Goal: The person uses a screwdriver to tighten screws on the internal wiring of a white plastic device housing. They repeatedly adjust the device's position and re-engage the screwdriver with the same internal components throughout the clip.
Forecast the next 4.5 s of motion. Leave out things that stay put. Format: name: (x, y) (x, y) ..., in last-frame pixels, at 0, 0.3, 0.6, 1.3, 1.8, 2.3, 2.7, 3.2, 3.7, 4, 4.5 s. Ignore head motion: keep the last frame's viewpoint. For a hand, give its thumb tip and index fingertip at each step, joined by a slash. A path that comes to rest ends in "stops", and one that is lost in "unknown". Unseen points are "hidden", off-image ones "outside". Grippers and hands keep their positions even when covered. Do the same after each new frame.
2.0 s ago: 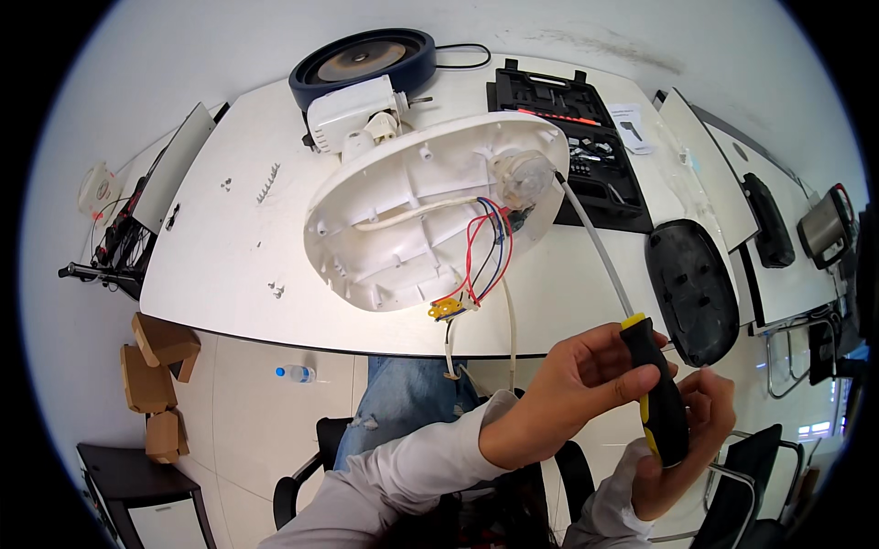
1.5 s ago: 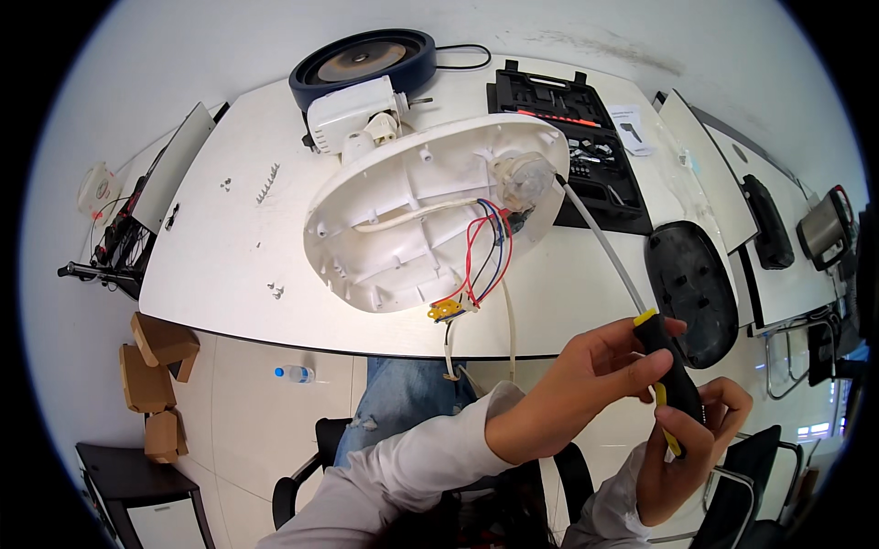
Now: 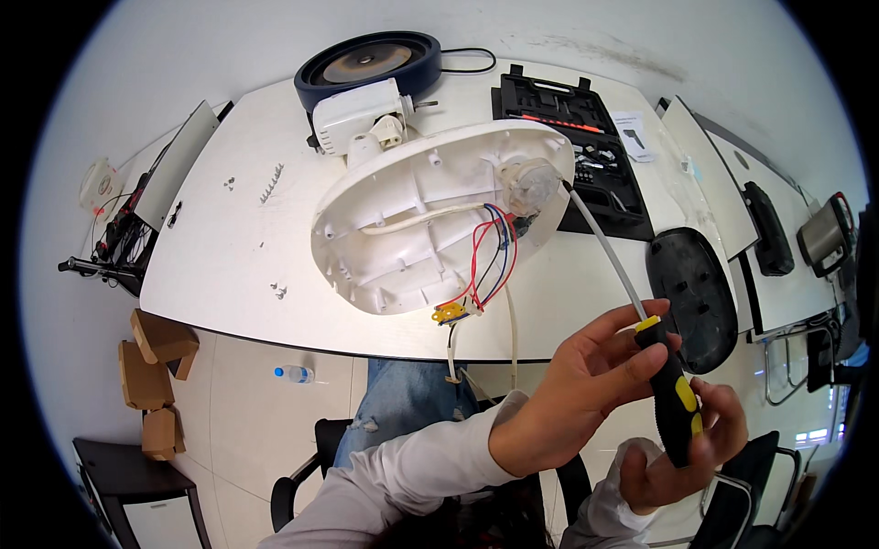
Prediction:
black and yellow screwdriver: (647, 324) (648, 324) (646, 326) (650, 324) (650, 324) (650, 324) (649, 324) (648, 325) (649, 329) (648, 332) (682, 383)
small metal screw: hidden hidden hidden hidden hidden (562, 182) (561, 184) (563, 189) (564, 191) (564, 193) (411, 211)
left hand: (656, 350)/(659, 308) (650, 350)/(656, 311) (649, 337)/(664, 310) (632, 312)/(659, 310) (632, 310)/(656, 293) (544, 195)/(568, 186) (553, 195)/(564, 184) (556, 189)/(563, 184) (557, 191)/(564, 186) (558, 193)/(566, 189) (564, 219)/(576, 223)
right hand: (636, 450)/(694, 436) (678, 423)/(715, 380) (650, 421)/(677, 416) (656, 420)/(720, 411) (673, 412)/(724, 399) (661, 412)/(705, 403) (663, 413)/(695, 403) (661, 415)/(683, 411) (664, 419)/(673, 418) (662, 423)/(667, 421) (709, 457)/(757, 449)

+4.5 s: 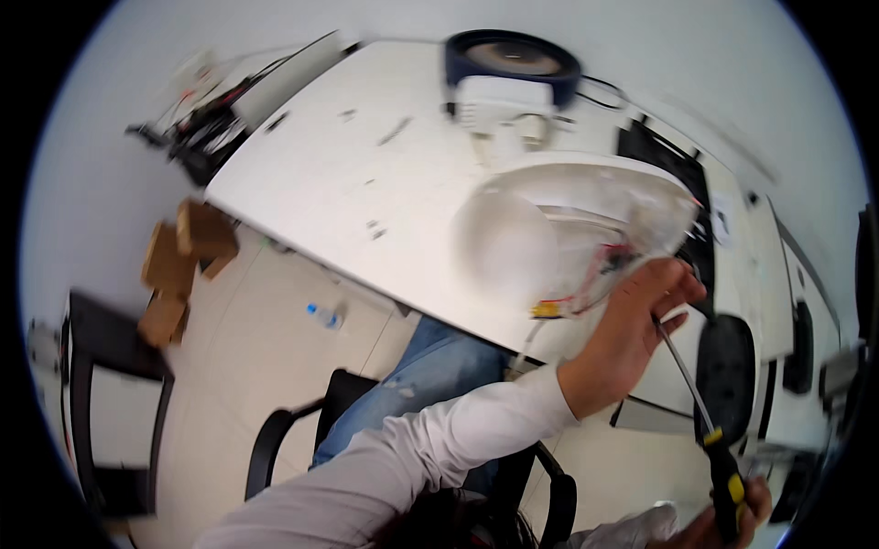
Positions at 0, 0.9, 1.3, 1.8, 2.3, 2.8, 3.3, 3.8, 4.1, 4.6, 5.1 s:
black and yellow screwdriver: (710, 435) (672, 419) (662, 415) (702, 401) (709, 387) (702, 377) (703, 378) (705, 376) stops
small metal screw: (545, 214) (366, 186) (369, 185) hidden hidden hidden hidden hidden hidden hidden hidden
left hand: (672, 269)/(677, 276) (362, 191)/(361, 189) (365, 190)/(365, 188) stops
right hand: (710, 505)/(748, 508) (692, 472)/(728, 472) (683, 471)/(721, 460) (712, 469)/(744, 463) (712, 461)/(730, 470) (706, 449)/(724, 461) (708, 450)/(724, 463) (714, 448)/(731, 456) (717, 448)/(733, 454) (719, 447)/(735, 451) (723, 443)/(740, 446)

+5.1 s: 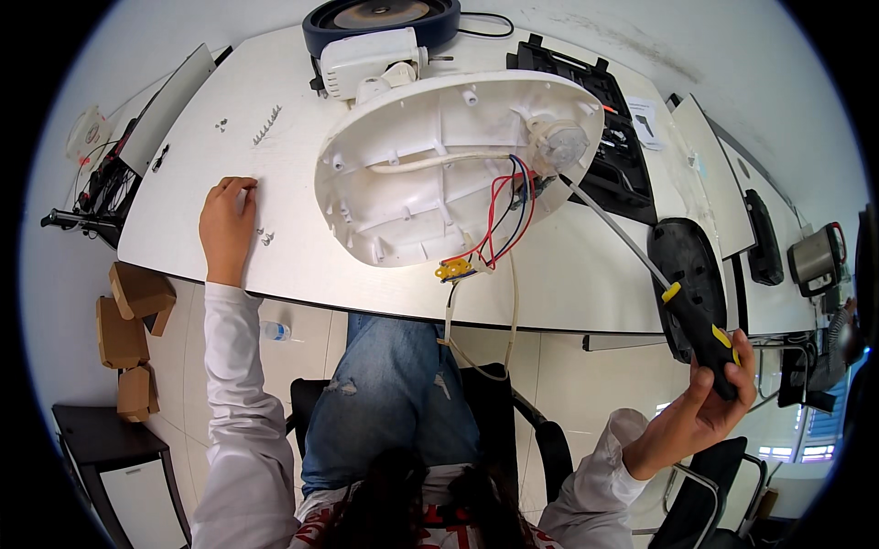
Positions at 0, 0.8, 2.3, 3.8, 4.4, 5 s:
black and yellow screwdriver: (670, 291) (671, 289) (654, 304) (637, 307) (617, 318) (591, 376)
white plastic fan housing with wiring: (455, 166) (455, 166) (455, 166) (462, 168) (464, 167) (417, 168)
right hand: (707, 367)/(727, 366) (709, 361)/(729, 356) (665, 380)/(730, 394) (629, 390)/(663, 404) (598, 422)/(620, 401) (568, 447)/(611, 402)

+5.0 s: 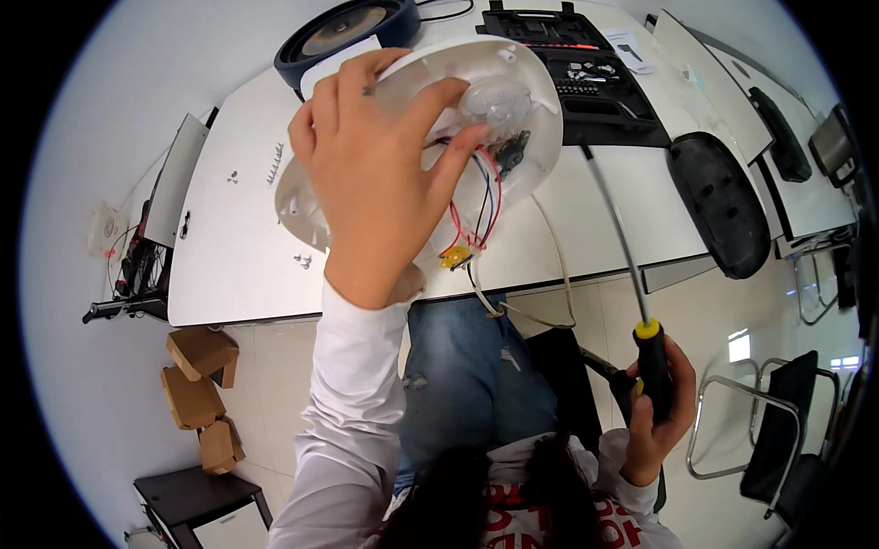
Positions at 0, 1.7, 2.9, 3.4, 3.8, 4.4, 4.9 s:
black and yellow screwdriver: (643, 313) (599, 289) (598, 285) (607, 283) (610, 279) (604, 282) (603, 281)
left hand: (476, 129)/(456, 93) (469, 139)/(452, 98) (486, 142)/(475, 100) stops
right hand: (636, 391)/(669, 335) (609, 353)/(626, 309) (628, 364)/(631, 311) (625, 359)/(633, 305) (624, 349)/(627, 313) (613, 350)/(628, 311) (615, 340)/(630, 304)

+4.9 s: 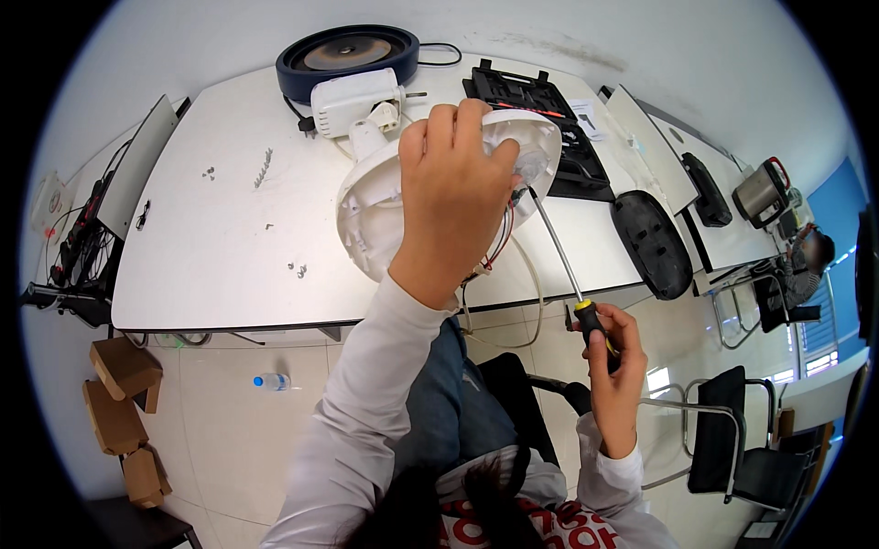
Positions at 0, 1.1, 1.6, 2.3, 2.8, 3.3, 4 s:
left hand: (514, 184)/(516, 151) (510, 183)/(517, 151) (510, 185)/(513, 149) (505, 190)/(508, 157) (490, 170)/(493, 164) (502, 188)/(503, 150) unknown
right hand: (590, 337)/(599, 310) (596, 324)/(604, 306) (612, 341)/(612, 297) (618, 317)/(575, 318) (585, 339)/(579, 312) (595, 333)/(608, 295) (597, 330)/(608, 293)

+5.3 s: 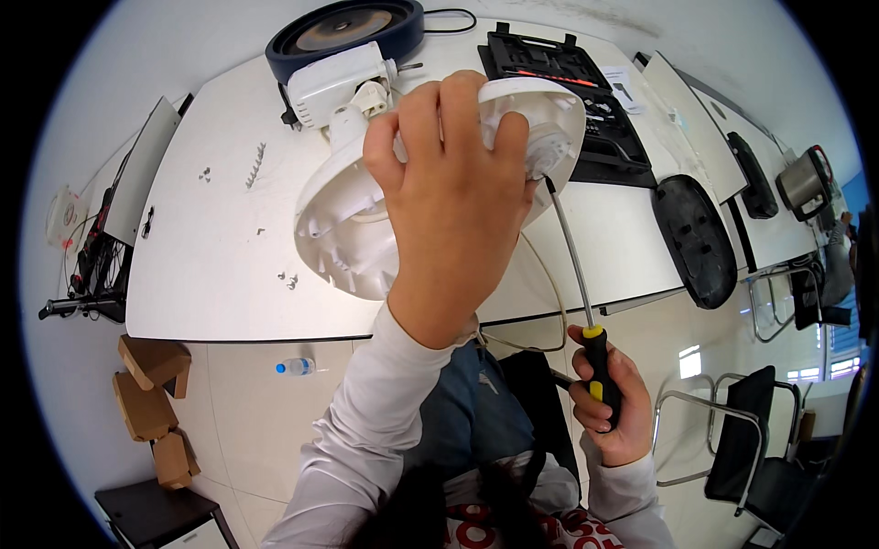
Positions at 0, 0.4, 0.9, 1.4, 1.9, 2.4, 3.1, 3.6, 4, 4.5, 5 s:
black and yellow screwdriver: (591, 321) (600, 310) (595, 323) (610, 323) (593, 325) (603, 329) (627, 316) (625, 315) (628, 309) (634, 304) (626, 308)
white plastic fan housing with wiring: (437, 185) (436, 185) (435, 185) (428, 176) (422, 173) (425, 173) (439, 184) (453, 189) stops
left hand: (519, 182)/(516, 132) (520, 182)/(515, 133) (515, 183)/(515, 132) (507, 182)/(496, 130) (502, 180)/(477, 125) (504, 180)/(484, 128) (519, 177)/(520, 131) (509, 159)/(510, 139) (538, 189)/(545, 141) (622, 322)/(632, 330) (636, 327)/(634, 332)
right hand: (620, 349)/(574, 330) (602, 350)/(610, 308) (619, 386)/(600, 323) (604, 385)/(630, 343) (597, 380)/(619, 347) (609, 386)/(628, 355) (640, 377)/(651, 353) (636, 378)/(636, 357) (637, 369)/(639, 350) (641, 362)/(649, 351) (645, 389)/(686, 332)

